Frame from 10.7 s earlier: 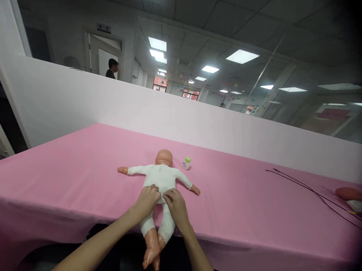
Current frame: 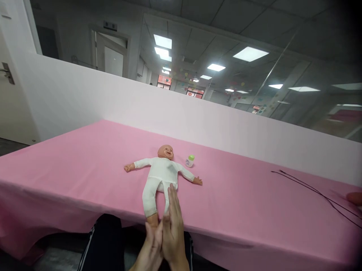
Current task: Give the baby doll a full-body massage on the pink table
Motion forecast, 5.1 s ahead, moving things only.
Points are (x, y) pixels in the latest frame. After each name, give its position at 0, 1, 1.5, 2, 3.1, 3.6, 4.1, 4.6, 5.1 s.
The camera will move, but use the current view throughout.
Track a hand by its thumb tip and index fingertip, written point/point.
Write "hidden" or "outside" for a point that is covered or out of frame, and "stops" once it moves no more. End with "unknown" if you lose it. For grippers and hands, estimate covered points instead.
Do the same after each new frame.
right hand: (162, 218)/(168, 191) (159, 226)/(167, 198) (162, 230)/(170, 200) (160, 226)/(164, 199) (177, 149)/(176, 150) (173, 149)/(171, 148) stops

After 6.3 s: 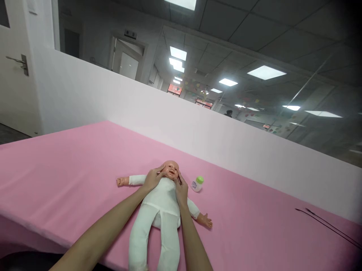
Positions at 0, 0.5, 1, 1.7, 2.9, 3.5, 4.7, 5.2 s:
left hand: (166, 171)/(166, 165) (166, 173)/(166, 165) (166, 173)/(165, 165) (151, 183)/(150, 176) (147, 175)/(146, 170) (152, 185)/(157, 182) (148, 184)/(156, 186) (143, 174)/(144, 173)
right hand: (176, 175)/(177, 170) (174, 177)/(178, 170) (174, 176)/(178, 170) (182, 195)/(181, 199) unknown

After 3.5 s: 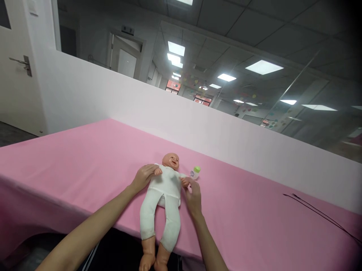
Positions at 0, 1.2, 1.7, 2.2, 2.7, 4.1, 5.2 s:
left hand: (156, 172)/(160, 170) (152, 173)/(160, 173) (148, 165)/(149, 164) (152, 171)/(157, 169) (148, 165)/(149, 164) (151, 170)/(155, 167) (151, 168)/(152, 166)
right hand: (185, 184)/(185, 179) (181, 187)/(177, 181) (191, 181)/(194, 179) (183, 185)/(182, 179) (187, 182)/(189, 177) (184, 186)/(184, 180) (188, 183)/(189, 182)

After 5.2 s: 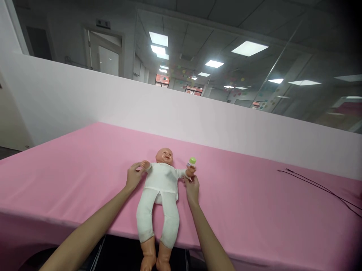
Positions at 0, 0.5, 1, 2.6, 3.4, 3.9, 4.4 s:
left hand: (145, 168)/(146, 165) (145, 168)/(148, 165) (143, 166)/(144, 164) (144, 162)/(143, 153) (184, 150)/(191, 156) (169, 174)/(179, 164) (166, 182)/(168, 165)
right hand: (184, 176)/(186, 174) (182, 178)/(183, 174) (185, 176)/(186, 176) (202, 178)/(209, 173) (191, 163)/(190, 157) (164, 192)/(170, 164) (145, 214)/(155, 176)

